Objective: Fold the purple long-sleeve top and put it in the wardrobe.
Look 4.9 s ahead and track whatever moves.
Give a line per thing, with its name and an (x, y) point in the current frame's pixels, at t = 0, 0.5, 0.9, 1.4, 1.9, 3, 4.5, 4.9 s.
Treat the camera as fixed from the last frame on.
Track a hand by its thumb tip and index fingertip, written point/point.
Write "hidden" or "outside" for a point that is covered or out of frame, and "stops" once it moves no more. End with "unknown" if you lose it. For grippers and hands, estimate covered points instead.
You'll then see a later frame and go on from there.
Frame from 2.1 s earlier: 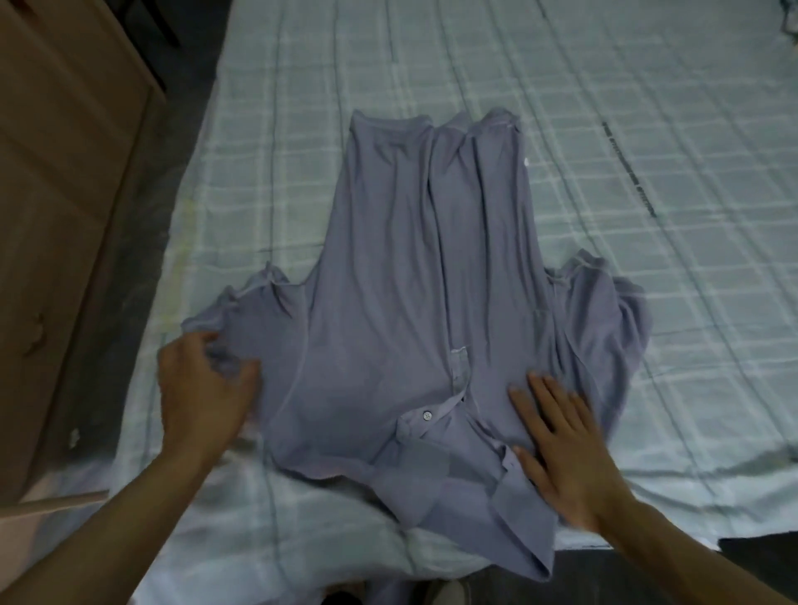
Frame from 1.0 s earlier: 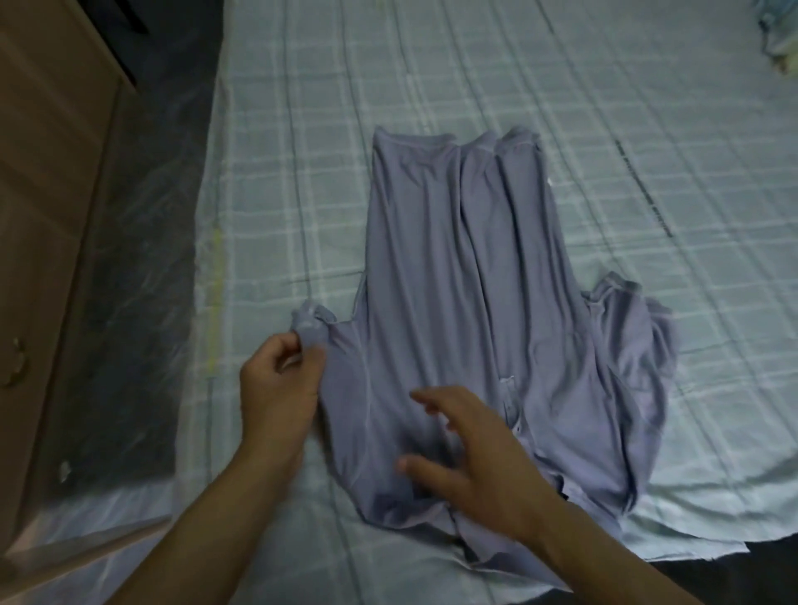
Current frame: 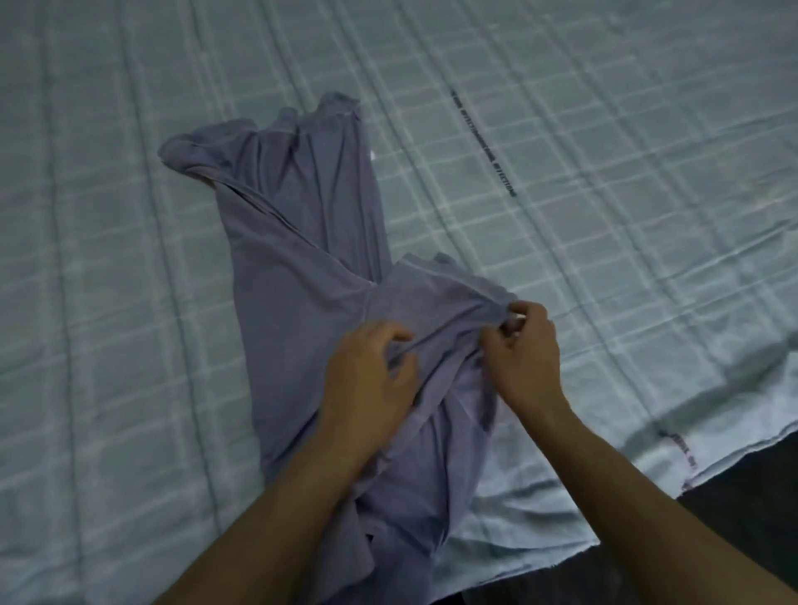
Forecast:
purple collared top: (352, 324) (327, 352) (318, 379) (337, 386) (347, 350) (328, 275) (354, 268) (326, 244)
left hand: (412, 351)/(410, 339) (334, 551)/(323, 500) outside/(348, 566) outside (362, 437)/(357, 426) (199, 165)/(203, 159) (290, 141)/(284, 130) (224, 95)/(218, 83)
right hand: (488, 328)/(503, 317) (397, 513)/(357, 469) (407, 543)/(411, 531) (423, 543)/(420, 515) (400, 414)/(390, 384) (356, 159)/(359, 151) (366, 143)/(388, 127) (338, 70)/(348, 83)

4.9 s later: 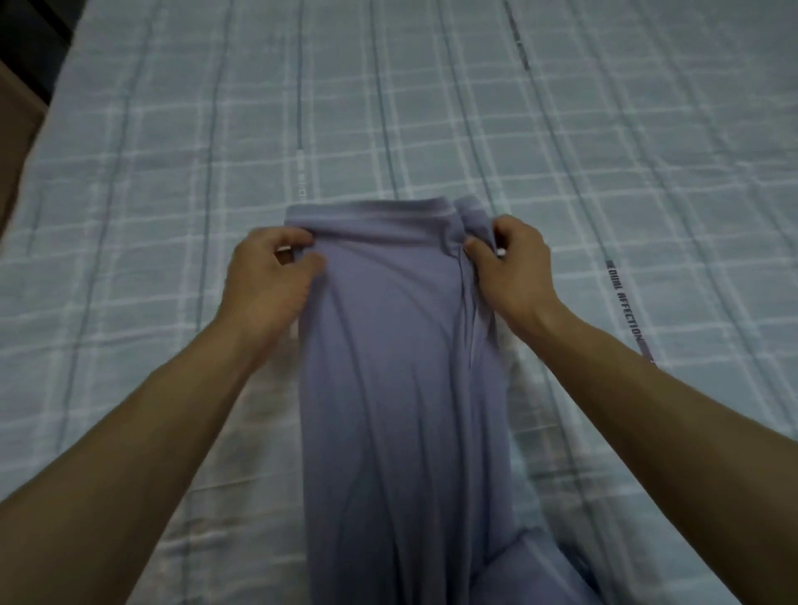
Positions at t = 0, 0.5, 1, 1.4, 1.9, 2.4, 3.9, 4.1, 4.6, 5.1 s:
purple collared top: (405, 474) (388, 476) (388, 476) (388, 476) (394, 497) (404, 527) (401, 538) (411, 538) (409, 544) (411, 546)
left hand: (315, 256)/(312, 235) (343, 342)/(341, 305) (353, 345)/(345, 296) (336, 265)/(314, 223) (359, 428)/(350, 373) (358, 482)/(346, 418) (352, 484)/(343, 418) stops
right hand: (472, 236)/(481, 254) (371, 392)/(358, 345) (414, 339)/(423, 281) (425, 255)/(446, 215) (481, 440)/(477, 440) (468, 481)/(487, 463) (418, 440)/(439, 442) (469, 441)/(492, 436) (488, 529)/(497, 497) outside/(572, 595)

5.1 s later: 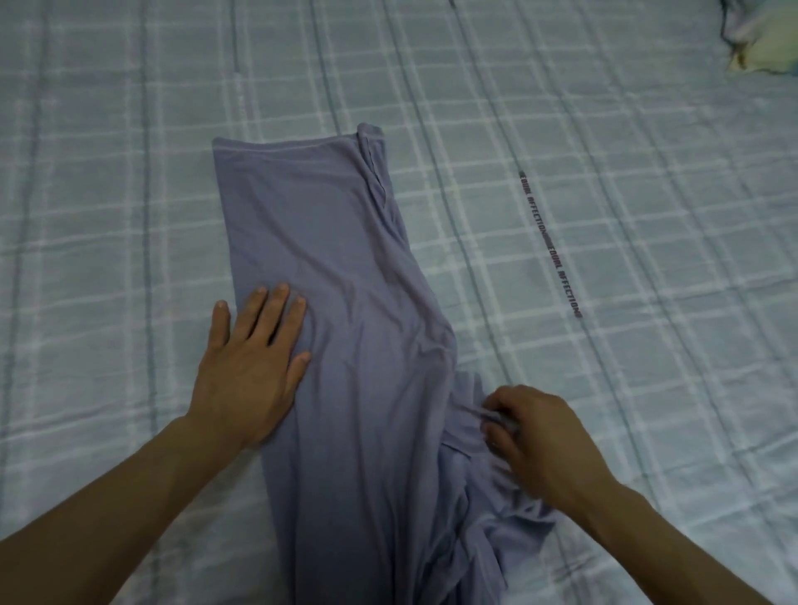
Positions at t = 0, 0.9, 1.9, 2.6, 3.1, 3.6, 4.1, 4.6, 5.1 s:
purple collared top: (359, 399) (394, 416) (388, 462) (399, 509) (395, 519) (396, 513) (384, 449) (392, 493) (372, 486)
left hand: (303, 353)/(293, 306) (371, 416)/(362, 356) (305, 576)/(295, 500) outside outside outside outside/(406, 587) (438, 577)/(459, 503) (315, 565)/(317, 520)
right hand: (483, 425)/(487, 414) (565, 443)/(590, 458) (536, 566)/(530, 492) outside outside (563, 527)/(592, 476) (580, 481)/(602, 477) (576, 480)/(591, 478) (394, 506)/(399, 435)

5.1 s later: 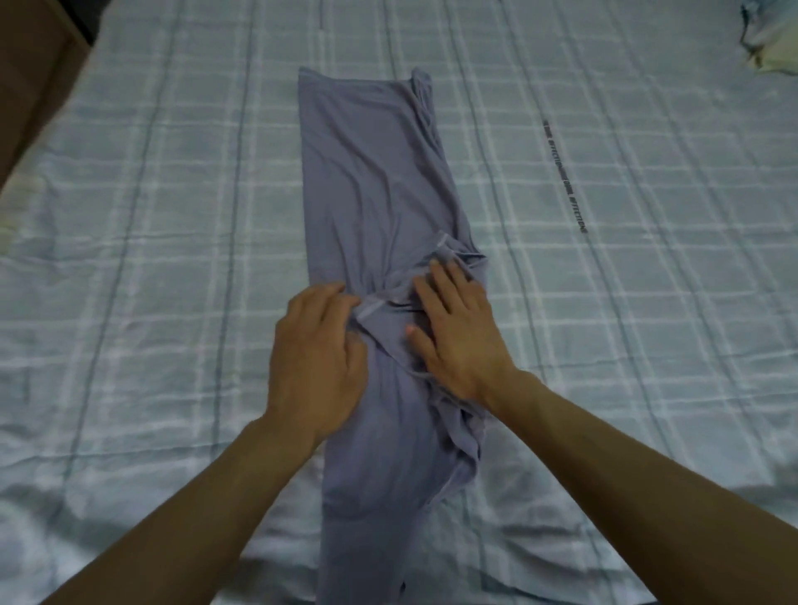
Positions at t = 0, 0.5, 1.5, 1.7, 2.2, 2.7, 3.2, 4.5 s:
purple collared top: (393, 318) (396, 318) (389, 160) (382, 157) (377, 177) (377, 177) (376, 166) (380, 278)
left hand: (347, 336)/(352, 305) (304, 531)/(362, 483) (329, 70)/(331, 77) (320, 49)/(321, 61) (359, 145)/(357, 111) (337, 213)/(340, 176) (323, 238)/(315, 249) (335, 401)/(342, 392)
right hand: (410, 327)/(420, 281) (458, 518)/(433, 429) (428, 107)/(424, 123) (423, 63)/(420, 75) (388, 162)/(387, 128) (428, 216)/(417, 177) (444, 240)/(434, 230) (476, 378)/(450, 364)

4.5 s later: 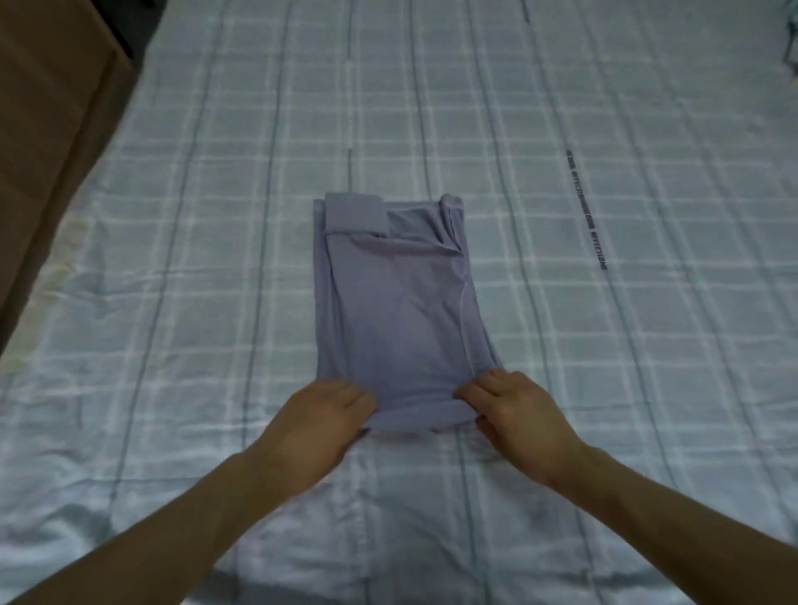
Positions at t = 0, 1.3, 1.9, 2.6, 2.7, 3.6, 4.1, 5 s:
purple collared top: (399, 318) (384, 264) (387, 261) (390, 261) (388, 265) (389, 264) (392, 268) hidden
left hand: (354, 439)/(360, 433) (363, 268)/(348, 228) (327, 313)/(328, 318) (306, 308)/(310, 319) (327, 325)/(319, 327) (388, 270)/(374, 228) (374, 328)/(372, 280) unknown
right hand: (490, 421)/(465, 406) (421, 273)/(421, 234) (469, 302)/(464, 299) (481, 308)/(479, 303) (470, 318)/(469, 307) (406, 271)/(412, 230) (432, 320)/(419, 272) unknown

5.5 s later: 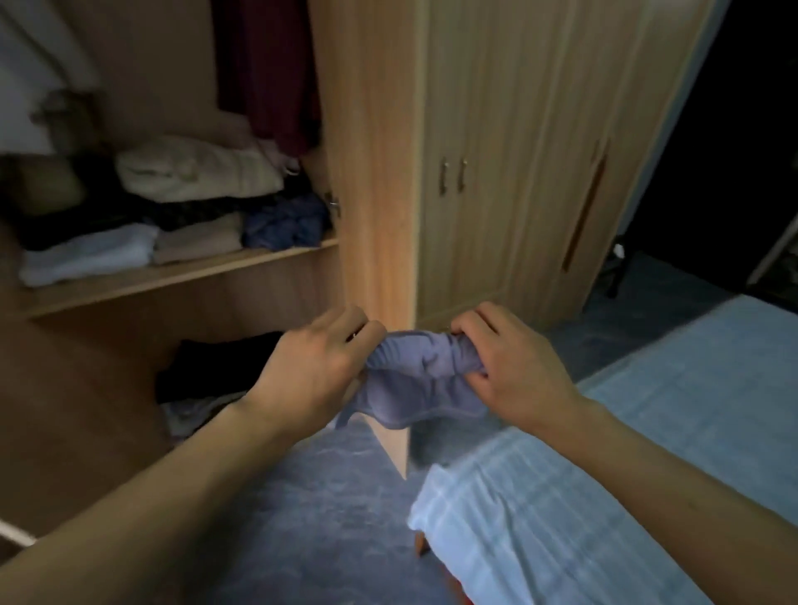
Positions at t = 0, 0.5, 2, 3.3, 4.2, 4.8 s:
purple collared top: (414, 377) (178, 304) (176, 206) (188, 231) stops
left hand: (346, 383)/(361, 351) (111, 314)/(124, 284) (159, 232)/(164, 222) (167, 212)/(161, 203) (124, 212)/(116, 214) (115, 239)/(114, 236)
right hand: (470, 366)/(460, 342) (233, 285)/(212, 263) (220, 230)/(208, 217) (196, 205)/(202, 201) (180, 205)/(184, 191) (181, 231)/(190, 206)

